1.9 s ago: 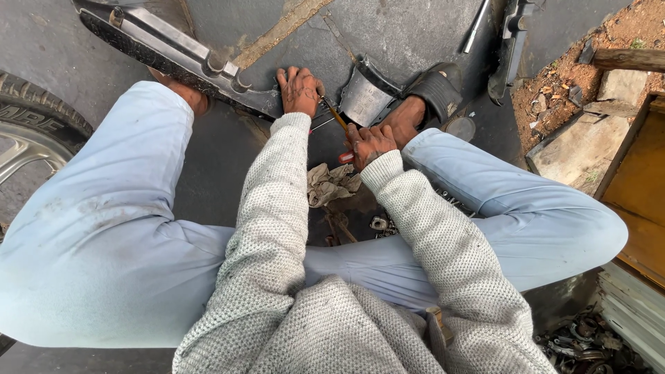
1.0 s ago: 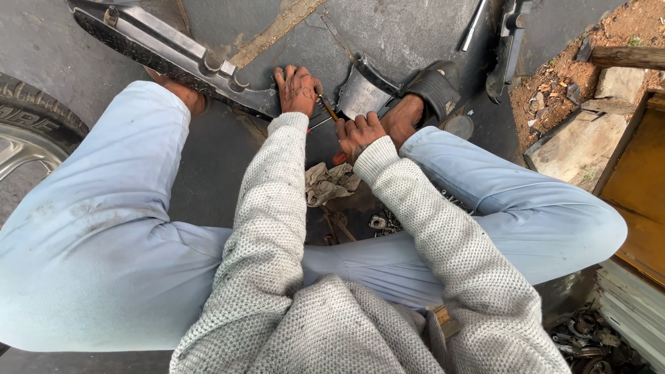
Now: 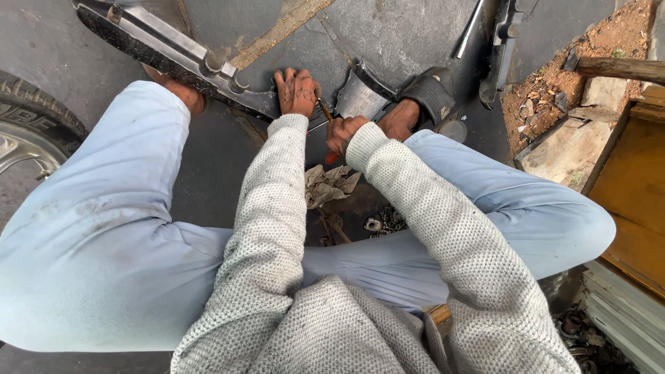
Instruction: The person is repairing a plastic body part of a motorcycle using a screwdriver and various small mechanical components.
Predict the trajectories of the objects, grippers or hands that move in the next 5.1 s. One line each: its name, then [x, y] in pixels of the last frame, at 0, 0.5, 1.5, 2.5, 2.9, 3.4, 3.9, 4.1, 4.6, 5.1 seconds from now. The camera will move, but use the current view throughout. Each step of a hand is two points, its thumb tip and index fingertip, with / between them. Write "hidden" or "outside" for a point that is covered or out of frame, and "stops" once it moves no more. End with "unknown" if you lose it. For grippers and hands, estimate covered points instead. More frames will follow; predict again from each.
orange-handled screwdriver: [329, 116] [335, 116] [336, 110] [361, 100] [362, 99] [367, 89] [347, 98] [341, 97] [345, 99] [353, 105]
long black plastic motorcycle body panel: [190, 59] [190, 63] [195, 62] [184, 62] [184, 62] [184, 62] [184, 62] [192, 65] [194, 59] [204, 66]
left hand: [313, 90]/[315, 98] [316, 91]/[318, 97] [318, 90]/[317, 97] [359, 95]/[350, 103] [368, 95]/[354, 103] [371, 96]/[366, 101] [333, 117]/[318, 126] [302, 100]/[277, 114] [311, 105]/[293, 116] [362, 107]/[351, 100]
right hand: [350, 148]/[350, 135] [353, 140]/[343, 117] [345, 132]/[343, 112] [350, 105]/[369, 93] [354, 101]/[367, 94] [369, 123]/[352, 104] [369, 104]/[365, 89] [370, 104]/[371, 90] [368, 127]/[362, 98] [360, 112]/[364, 106]

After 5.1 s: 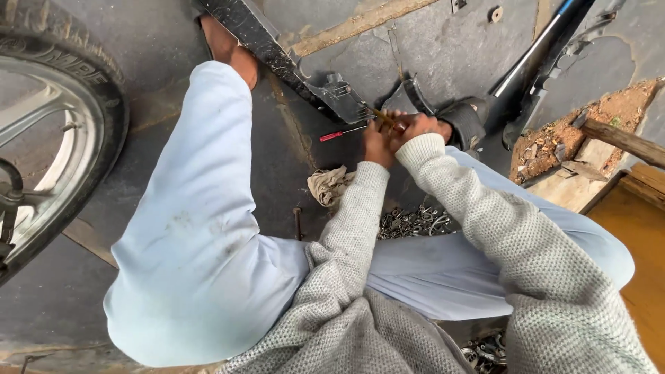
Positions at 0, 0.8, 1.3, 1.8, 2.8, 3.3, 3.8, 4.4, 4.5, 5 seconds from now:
orange-handled screwdriver: [388, 121] [388, 116] [390, 120] [389, 126] [404, 117] [393, 118] [398, 125] [402, 114] [396, 116] [392, 122]
left hand: [396, 125]/[387, 115] [373, 104]/[375, 106] [375, 104]/[377, 116] [373, 107]/[376, 120] [378, 99]/[381, 107] [374, 103]/[381, 114] [373, 107]/[380, 116] [384, 100]/[387, 105] [382, 100]/[387, 107] [376, 107]/[381, 120]
right hand: [393, 129]/[396, 123] [406, 140]/[393, 116] [402, 141]/[410, 130] [402, 153]/[407, 131] [406, 150]/[393, 114] [404, 132]/[406, 116] [400, 138]/[408, 123] [422, 139]/[399, 121] [424, 139]/[403, 122] [408, 136]/[409, 122]

